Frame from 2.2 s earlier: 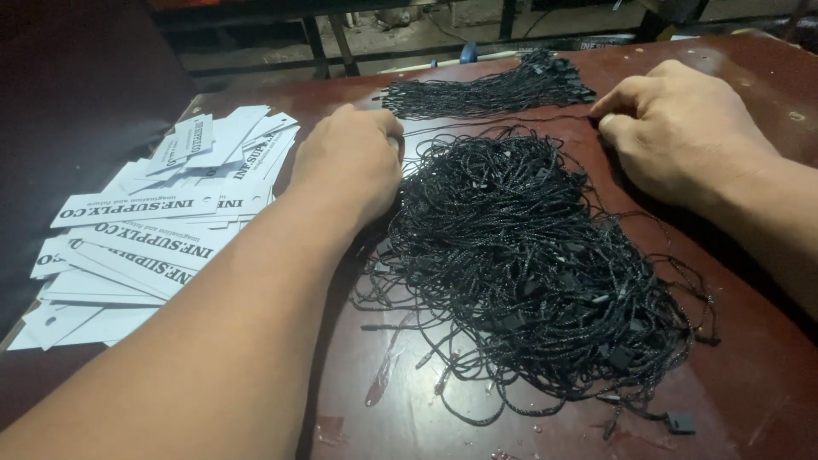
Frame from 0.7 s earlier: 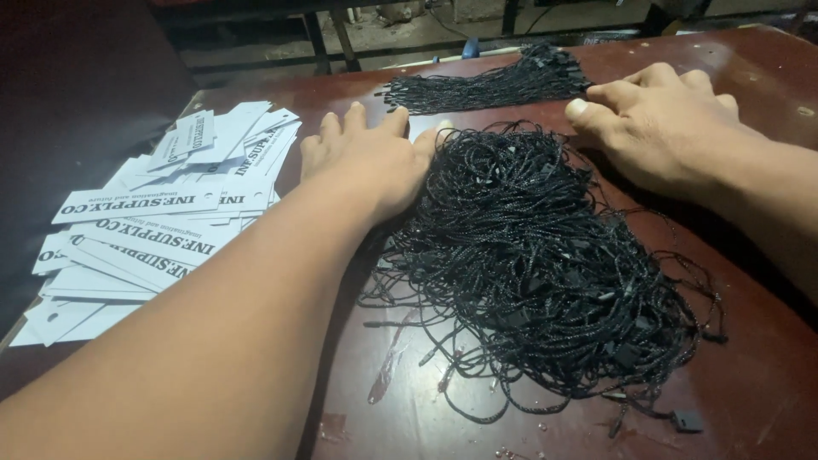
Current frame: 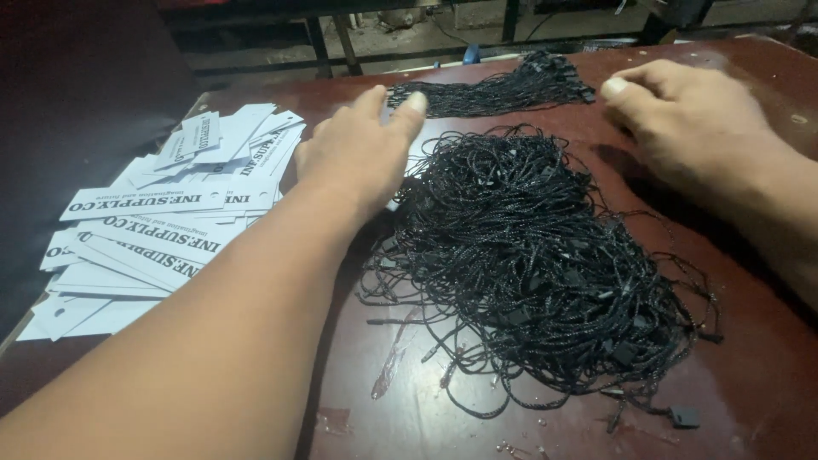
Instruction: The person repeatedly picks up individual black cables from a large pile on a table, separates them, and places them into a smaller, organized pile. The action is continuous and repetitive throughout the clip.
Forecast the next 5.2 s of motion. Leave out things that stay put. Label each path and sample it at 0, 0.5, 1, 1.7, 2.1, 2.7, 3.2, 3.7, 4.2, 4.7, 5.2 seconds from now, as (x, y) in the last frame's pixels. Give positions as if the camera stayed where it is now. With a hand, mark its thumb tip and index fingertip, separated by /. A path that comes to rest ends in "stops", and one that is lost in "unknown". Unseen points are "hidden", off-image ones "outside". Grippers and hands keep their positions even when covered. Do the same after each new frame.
bundle of straightened black cords: (492, 95) (492, 95) (492, 95) (471, 91) (483, 89) (505, 87) (505, 92) (495, 91) (493, 87) (499, 83) (499, 83)
left hand: (417, 92)/(381, 88) (425, 122)/(397, 112) (430, 86)/(378, 46) (461, 110)/(428, 66) (460, 104)/(430, 87) (456, 89)/(427, 70) (446, 99)/(429, 95) (435, 97)/(421, 100) (425, 91)/(420, 95) (414, 49)/(391, 43) (431, 100)/(424, 102)
right hand: (610, 85)/(611, 90) (569, 144)/(561, 145) (563, 91)/(580, 43) (525, 91)/(509, 50) (535, 105)/(523, 65) (556, 81)/(539, 51) (564, 121)/(538, 65) (562, 99)/(546, 67) (562, 91)/(543, 69) (611, 59)/(621, 28) (584, 111)/(580, 83)

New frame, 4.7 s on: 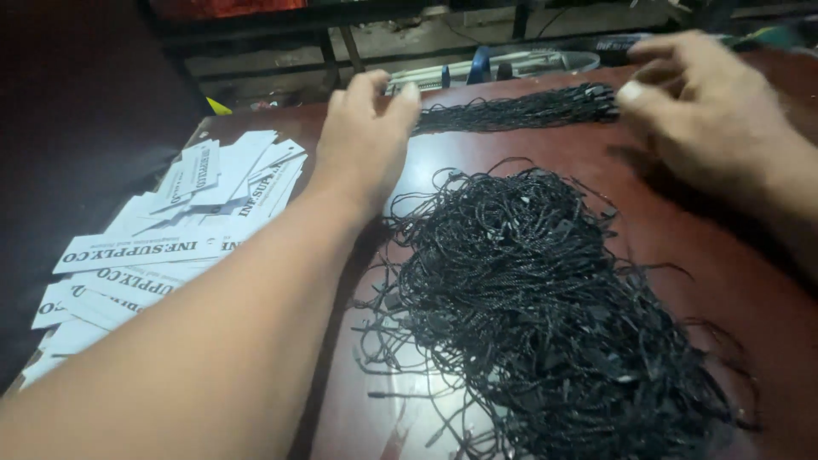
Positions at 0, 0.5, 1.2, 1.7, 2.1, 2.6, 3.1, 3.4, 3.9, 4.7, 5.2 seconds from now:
single black tag cord: hidden hidden hidden hidden hidden hidden hidden hidden (541, 211) (558, 189) (552, 186)
left hand: (410, 87)/(389, 75) (428, 140)/(422, 137) (479, 179)/(466, 192) (476, 180)/(464, 192) (465, 161)/(460, 181) (472, 175)/(474, 186) (466, 184)/(477, 186) (467, 180)/(479, 193) (535, 233)/(523, 206) (548, 202)/(570, 176) (549, 200)/(532, 199)
right hand: (620, 92)/(631, 57) (591, 148)/(587, 116) (589, 171)/(587, 173) (571, 158)/(582, 134) (580, 185)/(570, 168) (588, 184)/(574, 175) (556, 214)/(554, 210) (544, 234)/(559, 230) (555, 210)/(570, 206) (562, 193)/(579, 176) (550, 195)/(556, 176)

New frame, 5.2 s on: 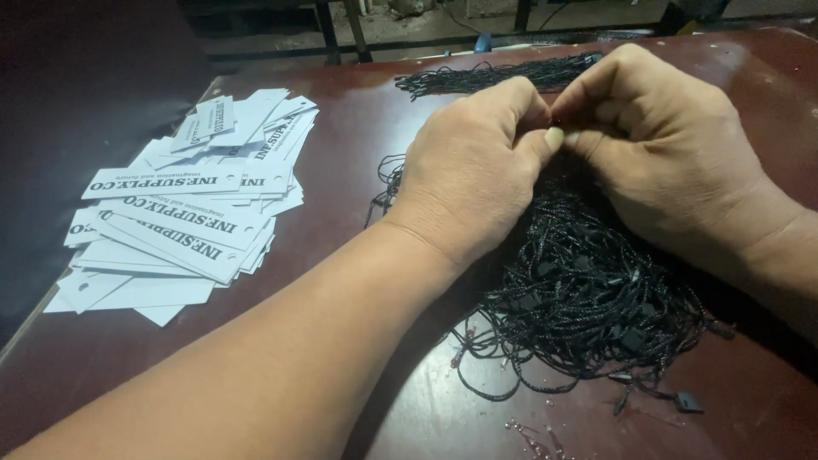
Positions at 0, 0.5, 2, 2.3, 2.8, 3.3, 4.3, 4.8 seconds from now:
single black tag cord: (557, 124) (545, 124) (541, 119) (545, 123) (547, 125) (574, 110) (554, 127) (544, 144)
left hand: (554, 136)/(539, 137) (546, 136)/(530, 147) (536, 113)/(521, 145) (531, 120)/(523, 139) (530, 115)/(503, 51) (529, 115)/(512, 147) (546, 123)/(529, 148) (540, 146)/(519, 156)
right hand: (555, 135)/(562, 115) (545, 142)/(548, 127) (545, 135)/(549, 122) (566, 125)/(553, 115) (559, 127)/(554, 121) (597, 81)/(608, 98) (566, 124)/(573, 129) (549, 157)/(554, 151)

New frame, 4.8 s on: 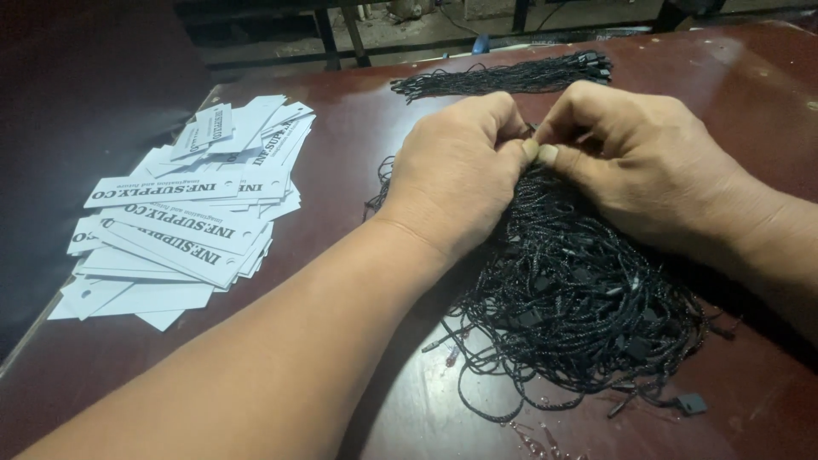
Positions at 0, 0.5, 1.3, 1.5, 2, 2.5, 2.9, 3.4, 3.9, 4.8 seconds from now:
single black tag cord: (536, 143) (539, 111) (554, 115) (566, 122) (554, 96) (570, 97) (554, 91) (555, 113) (561, 89) (552, 87)
left hand: (531, 145)/(511, 155) (515, 112)/(505, 138) (533, 128)/(537, 139) (546, 143)/(544, 148) (526, 102)/(506, 132) (543, 110)/(506, 144) (517, 109)/(506, 119) (566, 127)/(552, 147) (536, 85)/(496, 130) (506, 72)/(487, 114)
right hand: (541, 156)/(546, 149) (570, 103)/(566, 113) (574, 103)/(579, 115) (589, 88)/(586, 99) (587, 88)/(584, 101) (602, 85)/(599, 96) (598, 85)/(596, 95) (564, 112)/(568, 110) (590, 82)/(603, 96) (610, 83)/(613, 94)

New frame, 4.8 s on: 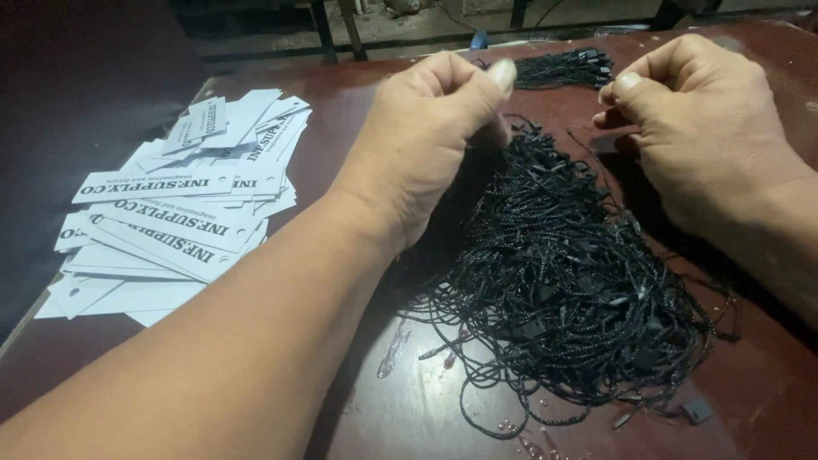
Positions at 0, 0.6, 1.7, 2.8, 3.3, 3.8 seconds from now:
single black tag cord: (557, 84) (548, 85) (518, 81) (502, 110) (505, 99) (494, 99)
left hand: (511, 68)/(491, 111) (493, 86)/(481, 90) (425, 29)/(416, 68) (400, 127)/(406, 106) (426, 117)/(407, 91) (474, 115)/(444, 115)
right hand: (614, 81)/(617, 92) (614, 78)/(620, 87) (610, 80)/(618, 90) (612, 99)/(599, 96) (595, 108)/(601, 82) (549, 109)/(546, 90)

